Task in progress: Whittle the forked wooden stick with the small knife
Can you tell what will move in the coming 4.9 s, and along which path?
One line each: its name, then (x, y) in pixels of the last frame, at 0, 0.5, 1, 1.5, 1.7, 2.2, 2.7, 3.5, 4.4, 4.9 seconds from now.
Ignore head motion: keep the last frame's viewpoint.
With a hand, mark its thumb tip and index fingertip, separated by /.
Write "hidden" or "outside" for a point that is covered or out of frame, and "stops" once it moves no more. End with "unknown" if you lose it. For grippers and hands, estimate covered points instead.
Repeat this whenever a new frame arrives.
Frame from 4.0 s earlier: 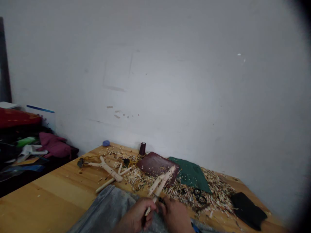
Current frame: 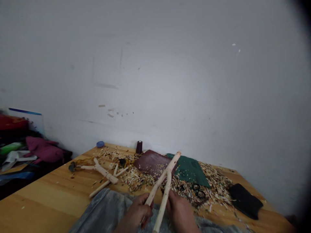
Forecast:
small knife with blue and black handle: (169, 195) (159, 205) (169, 193) (171, 193) (171, 193) (173, 193) (169, 215) (175, 207) hidden hidden
right hand: (166, 198)/(163, 196) (160, 207)/(158, 209) (169, 198)/(164, 195) unknown

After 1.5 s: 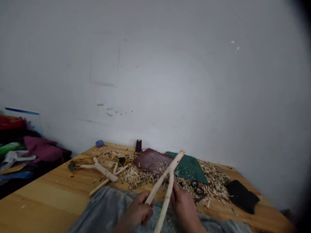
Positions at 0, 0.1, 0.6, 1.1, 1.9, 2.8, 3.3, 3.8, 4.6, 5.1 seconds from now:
forked wooden stick: (171, 170) (171, 170) (170, 169) (167, 165) (169, 168) (168, 167) (169, 168) (165, 165) stops
small knife with blue and black handle: (170, 190) (170, 190) (172, 190) (168, 211) (174, 203) hidden hidden (169, 211) (172, 208) (173, 205)

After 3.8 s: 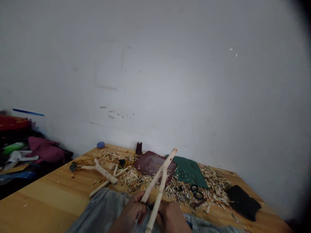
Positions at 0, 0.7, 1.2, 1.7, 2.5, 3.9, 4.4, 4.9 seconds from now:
forked wooden stick: (164, 168) (166, 170) (166, 167) (158, 175) (162, 178) (163, 175) (164, 174) hidden
small knife with blue and black handle: (168, 215) (171, 212) (171, 209) (175, 207) (181, 199) (170, 193) (171, 193) (170, 216)
left hand: (144, 212)/(148, 206) (144, 214)/(151, 204) (148, 214)/(152, 205) (146, 196)/(150, 189) (148, 200)/(150, 201) (152, 202)/(151, 203) (152, 204)/(152, 203) unknown
right hand: (154, 211)/(153, 210) (158, 211)/(157, 214) (160, 203)/(159, 205) (163, 201)/(161, 199) (171, 191)/(168, 185) (169, 195)/(167, 195) (169, 194)/(167, 194) (158, 209)/(156, 211)

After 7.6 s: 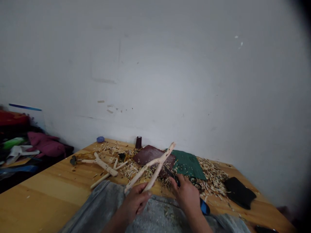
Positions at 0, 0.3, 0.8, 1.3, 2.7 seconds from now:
small knife with blue and black handle: (180, 185) (169, 193) stops
right hand: (171, 178)/(175, 177) (159, 189)/(163, 187) stops

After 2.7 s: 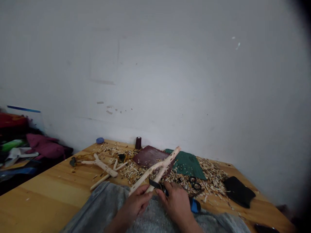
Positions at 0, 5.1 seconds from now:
left hand: (153, 192)/(155, 195) (153, 193)/(155, 187)

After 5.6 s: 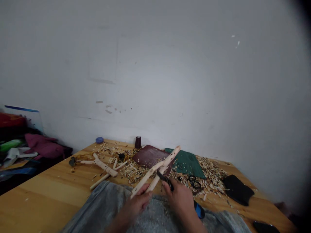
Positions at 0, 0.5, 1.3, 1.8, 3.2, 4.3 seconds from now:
forked wooden stick: (162, 163) (161, 162) (158, 163) (154, 160) (160, 169) (162, 167)
small knife with blue and black handle: (173, 189) (167, 196) (174, 189) (168, 195) (169, 192) (176, 187)
right hand: (166, 182)/(169, 184) (156, 191)/(160, 193) (165, 182)/(168, 186) (158, 189)/(161, 190) (158, 189)/(162, 187) (166, 182)/(169, 182)

